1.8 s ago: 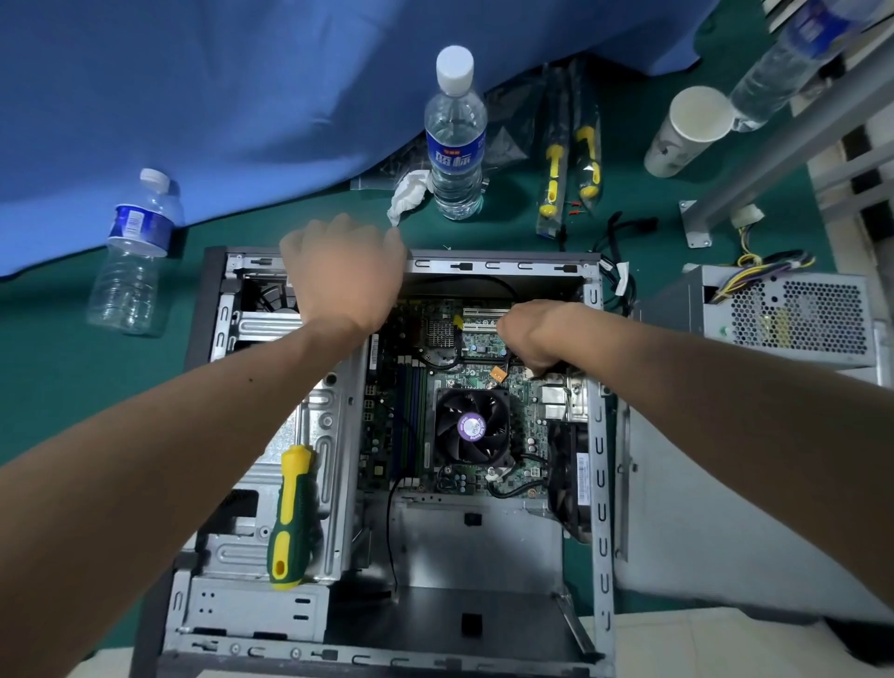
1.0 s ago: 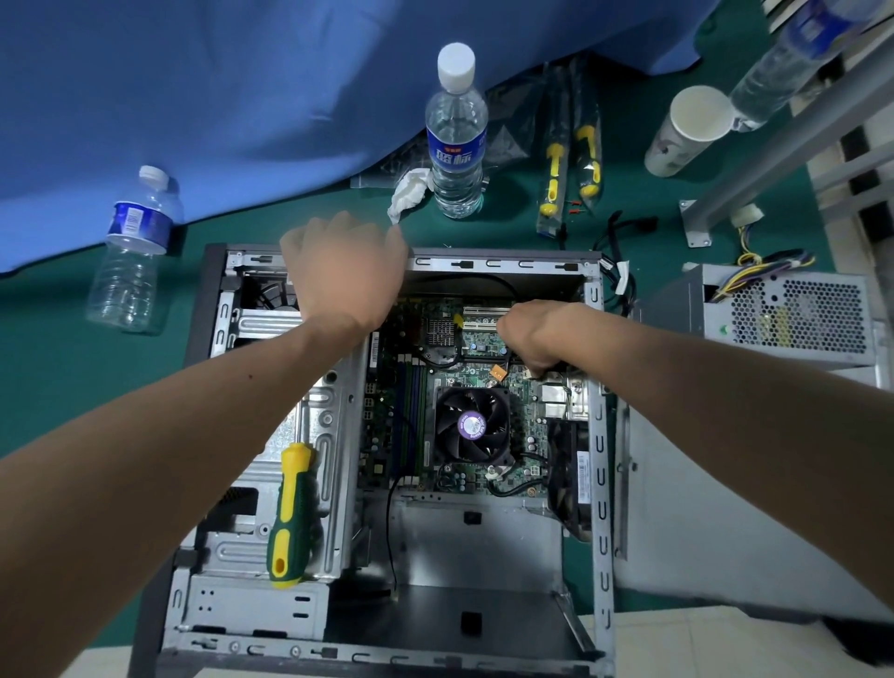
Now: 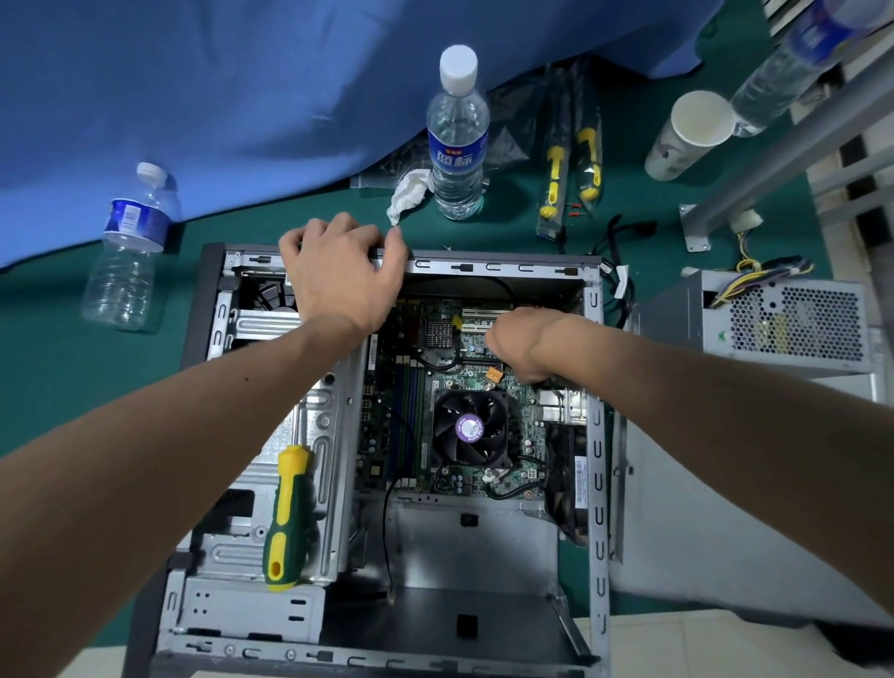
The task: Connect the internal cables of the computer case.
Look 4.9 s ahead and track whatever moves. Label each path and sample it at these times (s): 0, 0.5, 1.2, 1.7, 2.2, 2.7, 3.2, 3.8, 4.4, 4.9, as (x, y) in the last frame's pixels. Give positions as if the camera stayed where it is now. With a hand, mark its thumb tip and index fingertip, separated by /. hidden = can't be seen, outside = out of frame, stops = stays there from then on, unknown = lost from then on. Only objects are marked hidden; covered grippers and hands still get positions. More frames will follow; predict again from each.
black cable with orange connector: (503, 365) (501, 367) (502, 369) (502, 368) (504, 357) (504, 358) (504, 360) (503, 362) (502, 370) (517, 311)
right hand: (529, 355)/(516, 360) (524, 362)/(511, 363) (523, 351)/(510, 362) (532, 355)/(516, 363) (538, 346)/(539, 349) (535, 363)/(521, 349) (531, 342)/(521, 349) (531, 342)/(519, 353) (523, 361)/(512, 365) (530, 359)/(519, 374)

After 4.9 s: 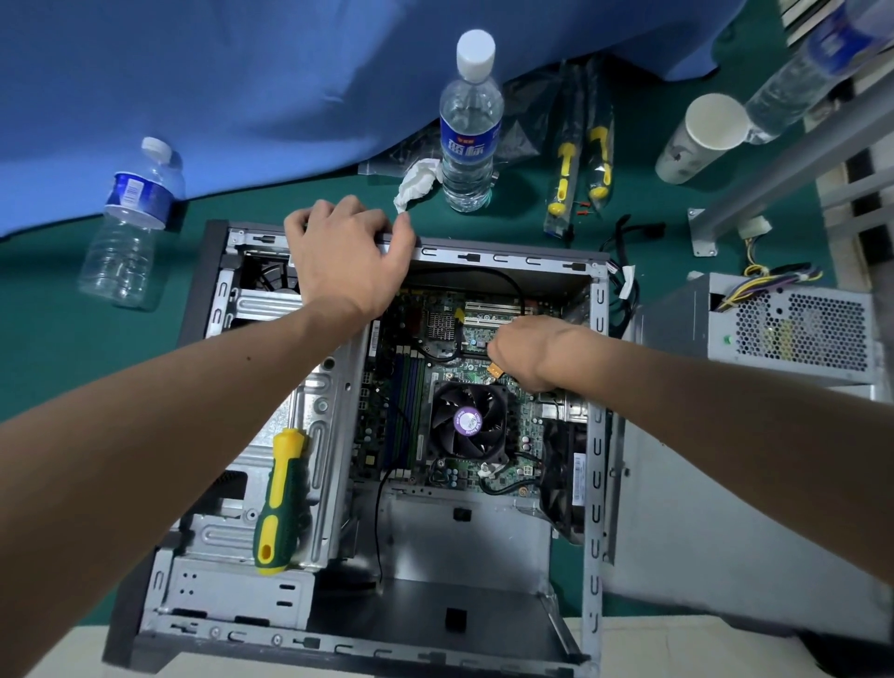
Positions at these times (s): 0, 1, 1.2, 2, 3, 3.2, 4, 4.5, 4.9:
black cable with orange connector: (520, 305) (503, 364) (503, 366) (507, 355) stops
right hand: (530, 354)/(519, 368) (537, 355)/(519, 365) (533, 355)/(520, 368) (539, 342)/(529, 345) (535, 339)/(521, 347) (535, 343)/(524, 352) (533, 347)/(521, 349) (538, 344)/(524, 347) (533, 342)/(522, 354)

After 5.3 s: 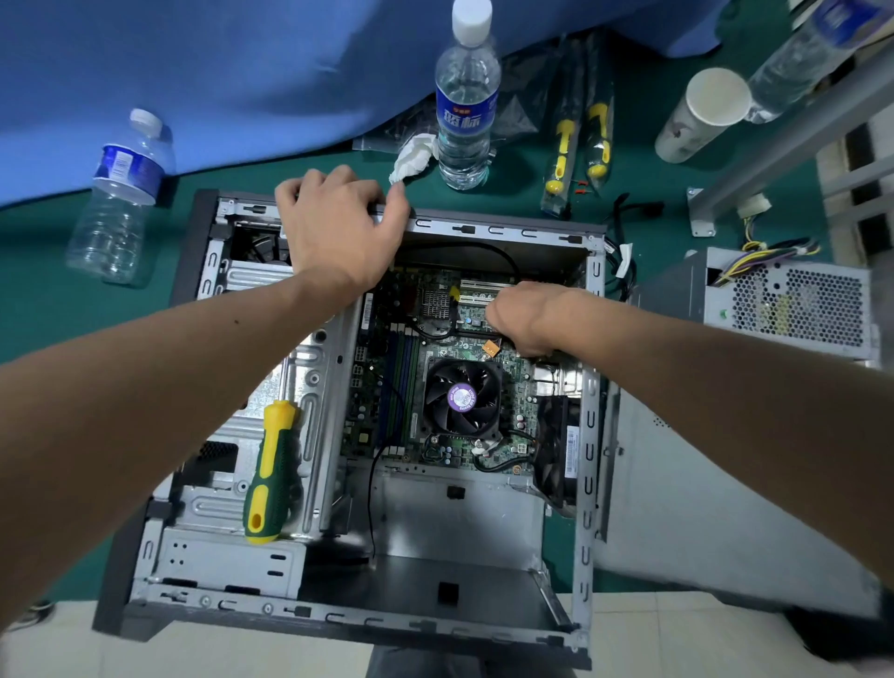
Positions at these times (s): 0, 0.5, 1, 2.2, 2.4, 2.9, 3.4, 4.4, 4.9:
black cable with orange connector: (500, 338) (500, 334) (502, 332) (503, 334) (501, 334) (501, 335) (503, 330) (516, 292) (514, 282)
right hand: (529, 325)/(515, 334) (529, 327)/(516, 331) (531, 329)/(519, 328) (532, 332)/(528, 330) (527, 336)/(521, 328) (525, 331)/(515, 334) (524, 340)/(517, 330) (517, 334)/(509, 349) (512, 320)/(512, 327)

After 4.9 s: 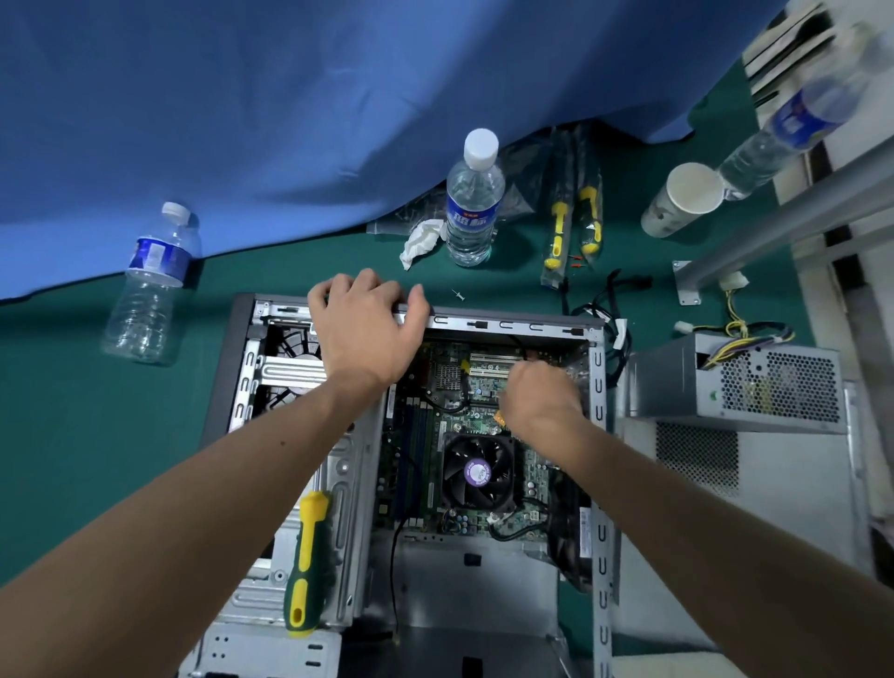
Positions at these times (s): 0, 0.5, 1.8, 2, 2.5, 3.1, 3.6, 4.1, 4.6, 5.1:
black cable with orange connector: (521, 358) (522, 378) (524, 378) (514, 367) (516, 353) stops
left hand: (412, 282)/(399, 317) (414, 282)/(403, 312) (518, 395)/(512, 380) (522, 369)/(510, 358) (533, 355)/(506, 355) (535, 355)/(510, 357) (534, 360)/(509, 357) (532, 359)/(508, 356) (538, 358)/(513, 359) (541, 357)/(518, 358)
right hand: (520, 393)/(521, 400) (521, 387)/(519, 386) (596, 302)/(589, 283) (582, 274)/(573, 288) (590, 272)/(590, 290) (588, 270)/(586, 295) (590, 269)/(584, 303) (584, 269)/(579, 307) stops

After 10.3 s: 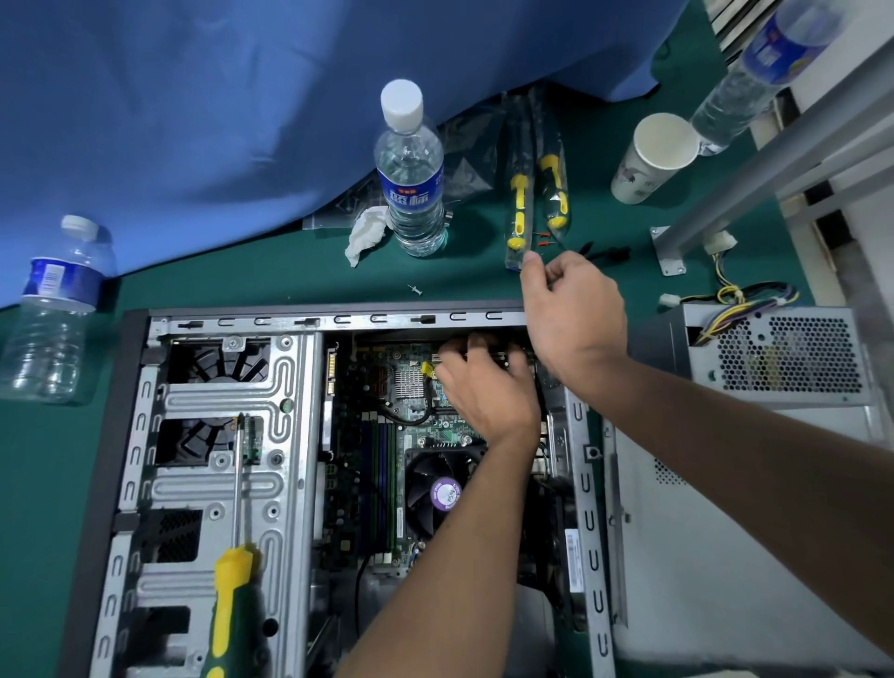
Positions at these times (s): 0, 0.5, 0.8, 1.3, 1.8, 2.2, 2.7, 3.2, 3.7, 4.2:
left hand: (509, 350)/(481, 346) (503, 353)/(490, 344) (503, 349)/(481, 344) (498, 344)/(471, 344) (497, 349)/(477, 347) (501, 349)/(486, 346) (428, 409)/(415, 380) (387, 411)/(397, 388) (412, 397)/(419, 363) (430, 377)/(414, 370)

